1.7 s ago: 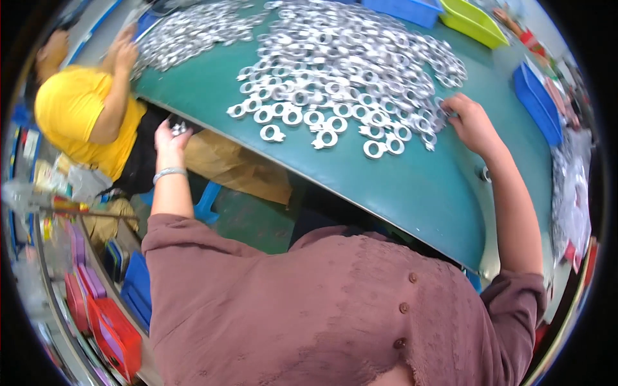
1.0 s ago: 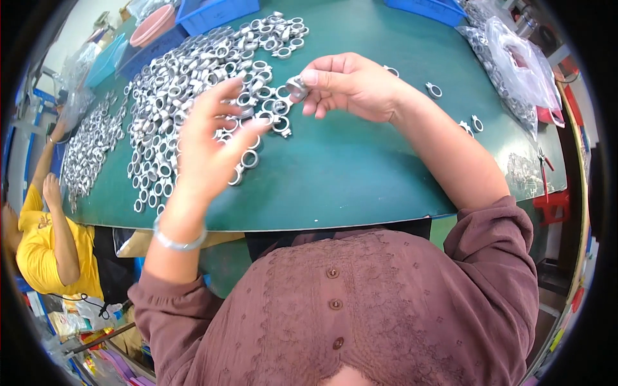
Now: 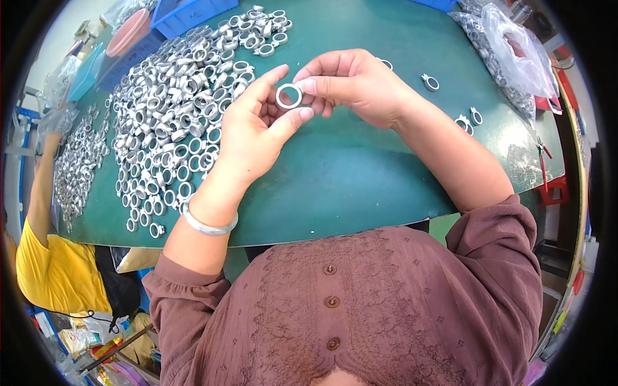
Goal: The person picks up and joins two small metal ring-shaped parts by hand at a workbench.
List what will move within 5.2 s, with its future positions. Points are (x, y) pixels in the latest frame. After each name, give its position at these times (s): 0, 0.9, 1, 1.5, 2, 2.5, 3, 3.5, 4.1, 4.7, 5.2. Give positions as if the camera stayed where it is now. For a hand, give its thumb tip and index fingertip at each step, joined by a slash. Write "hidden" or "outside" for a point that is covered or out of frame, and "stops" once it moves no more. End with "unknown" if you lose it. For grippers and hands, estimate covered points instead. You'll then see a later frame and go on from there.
silver metal ring clamp: (289, 96) (300, 90) (301, 89) (300, 93) (299, 94) (291, 88) (237, 80) (225, 105) (243, 107) (245, 111) (245, 116)
silver metal ring clamp: hidden hidden hidden hidden hidden hidden hidden (280, 95) (273, 84) (278, 84) (277, 87)
left hand: (304, 109)/(288, 71) (280, 92)/(300, 94) (278, 90)/(300, 93) (278, 89)/(303, 92) (282, 91)/(300, 91) (284, 96)/(286, 75) (220, 72)/(233, 67) (230, 76)/(231, 71) (284, 102)/(271, 74) (285, 97)/(270, 75) (284, 103)/(266, 61)
right hand: (305, 84)/(297, 88) (308, 70)/(299, 78) (308, 69)/(299, 76) (304, 72)/(295, 77) (306, 73)/(296, 76) (312, 80)/(292, 75) (295, 87)/(281, 75) (295, 101)/(287, 91) (289, 76)/(284, 86) (292, 78)/(281, 76) (297, 80)/(277, 63)

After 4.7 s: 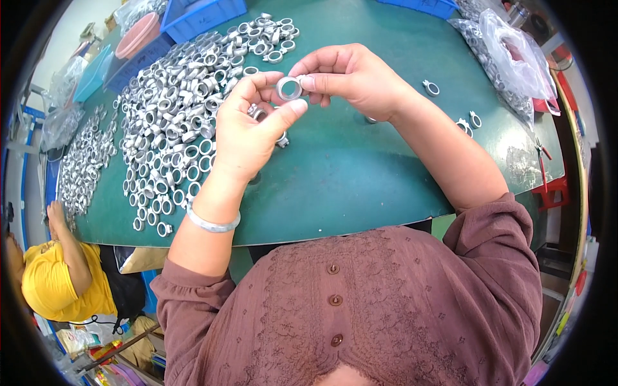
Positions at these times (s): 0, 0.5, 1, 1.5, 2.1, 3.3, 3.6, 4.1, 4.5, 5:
silver metal ring clamp: (257, 113) (257, 118) (233, 104) (246, 115) (270, 127) (276, 131) stops
silver metal ring clamp: (289, 89) (289, 91) (243, 89) (254, 109) (275, 120) (282, 123) stops
silver metal ring clamp: hidden hidden (280, 114) (298, 92) (295, 90) (299, 93) (301, 94) (300, 96) (295, 96) (292, 98)
left hand: (295, 101)/(282, 79) (295, 106)/(279, 66) (221, 76)/(239, 67) (248, 86)/(261, 78) (275, 86)/(294, 95) (278, 92)/(297, 97) (284, 93)/(295, 97) (281, 89)/(299, 95) (275, 91)/(297, 92) (273, 92)/(292, 98)
right hand: (303, 83)/(292, 81) (306, 85)/(288, 68) (291, 123)/(281, 106) (307, 100)/(304, 90) (311, 79)/(298, 83) (308, 79)/(299, 85) (308, 79)/(299, 82) (313, 78)/(298, 79) (308, 81)/(296, 82) (307, 87)/(297, 83)

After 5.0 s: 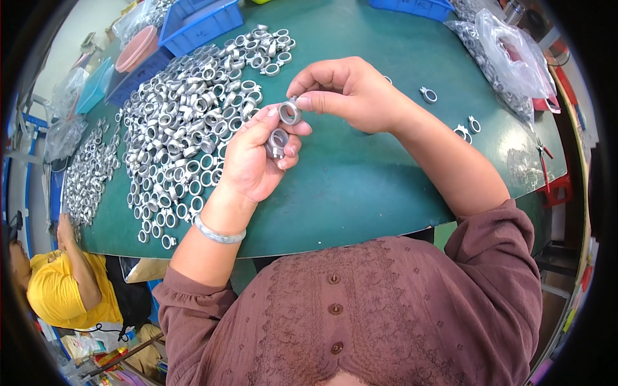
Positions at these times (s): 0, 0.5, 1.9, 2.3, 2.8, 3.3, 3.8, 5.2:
silver metal ring clamp: (274, 150) (275, 147) (223, 124) (211, 123) (260, 149) (263, 148) (269, 137) (238, 128)
silver metal ring clamp: (279, 139) (281, 138) (229, 116) (216, 115) (267, 146) (270, 142) (275, 131) (246, 119)
silver metal ring clamp: (289, 113) (297, 107) (347, 111) stops
silver metal ring clamp: hidden hidden hidden (267, 126) (282, 117) (291, 114) (296, 113) (293, 99)
left hand: (270, 107)/(289, 113) (281, 110)/(295, 108) (222, 90)/(239, 85) (212, 90)/(220, 83) (273, 112)/(286, 119) (274, 109)/(297, 112) (278, 105)/(286, 102) (236, 102)/(243, 89)
right hand: (303, 102)/(293, 98) (312, 96)/(298, 91) (347, 99)/(345, 98) (282, 132)/(276, 119) (292, 105)/(289, 103) (300, 97)/(291, 97) (301, 94)/(292, 92) (303, 110)/(293, 91)

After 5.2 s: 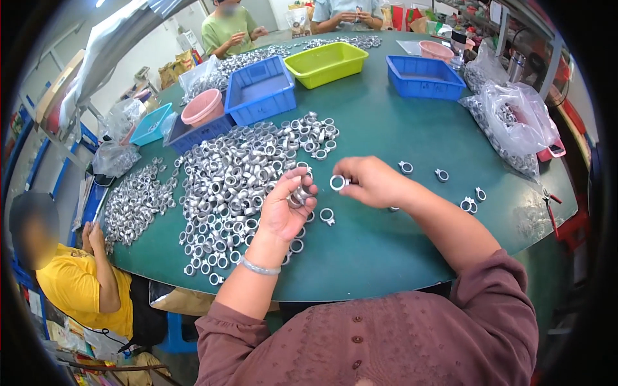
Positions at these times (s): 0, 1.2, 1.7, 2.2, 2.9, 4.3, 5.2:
silver metal ring clamp: (295, 200) (310, 207) (308, 211) (313, 215) (305, 207) hidden hidden
silver metal ring clamp: (301, 194) (316, 203) (316, 205) (320, 210) (312, 204) hidden hidden
silver metal ring clamp: (338, 182) (325, 184) (326, 184) (330, 188) (331, 184) hidden hidden
silver metal ring clamp: hidden hidden hidden hidden hidden (327, 211) (346, 183)
left hand: (296, 180)/(301, 170) (316, 180)/(323, 182) (312, 181)/(324, 183) (321, 188)/(331, 189) (334, 198)/(319, 172) (152, 272)/(158, 264) (334, 185)/(339, 186)
right hand: (345, 192)/(338, 176) (416, 61)/(410, 43) (340, 174)/(332, 171) (342, 178)/(336, 177) (345, 178)/(337, 172) (333, 217)/(322, 207) (358, 180)/(339, 172)

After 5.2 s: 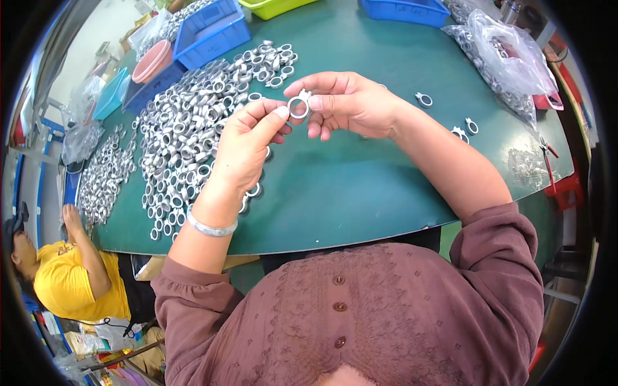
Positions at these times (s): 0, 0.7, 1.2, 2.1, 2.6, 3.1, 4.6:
silver metal ring clamp: (298, 107) (299, 112) (302, 115) (301, 119) (297, 123) (300, 132) (343, 161)
left hand: (283, 110)/(291, 112) (284, 114)/(292, 118) (284, 116)/(300, 118) (290, 121)/(297, 119) (298, 129)/(290, 112) (293, 146)/(274, 116) (256, 134)/(269, 131)
right hand: (311, 100)/(289, 95) (309, 102)/(289, 99) (307, 102)/(291, 107) (310, 106)/(295, 104) (309, 117)/(298, 114) (313, 125)/(305, 125) (279, 145)/(278, 124)

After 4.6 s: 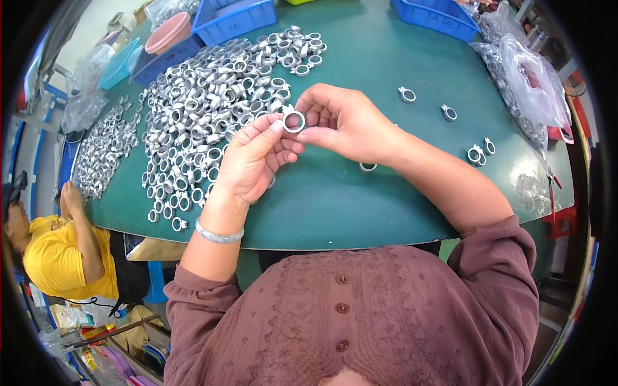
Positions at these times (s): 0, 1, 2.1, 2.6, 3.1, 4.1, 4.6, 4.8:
silver metal ring clamp: (294, 121) (292, 125) (241, 139) (247, 139) (268, 140) (279, 150) (250, 144) (242, 150)
silver metal ring clamp: hidden hidden (287, 108) (296, 110) (301, 121) (293, 118) (257, 122) (244, 138)
left hand: (280, 122)/(293, 120) (297, 140)/(282, 115) (237, 118)/(247, 110) (244, 117)/(254, 109) (302, 138)/(291, 108) (286, 124)/(291, 116) (236, 121)/(258, 103) (230, 116)/(253, 108)
right hand: (304, 136)/(305, 114) (305, 126)/(293, 112) (297, 104)/(285, 99) (300, 113)/(288, 102) (301, 117)/(297, 111) (308, 114)/(290, 107) (282, 83)/(278, 72) (288, 86)/(282, 74)

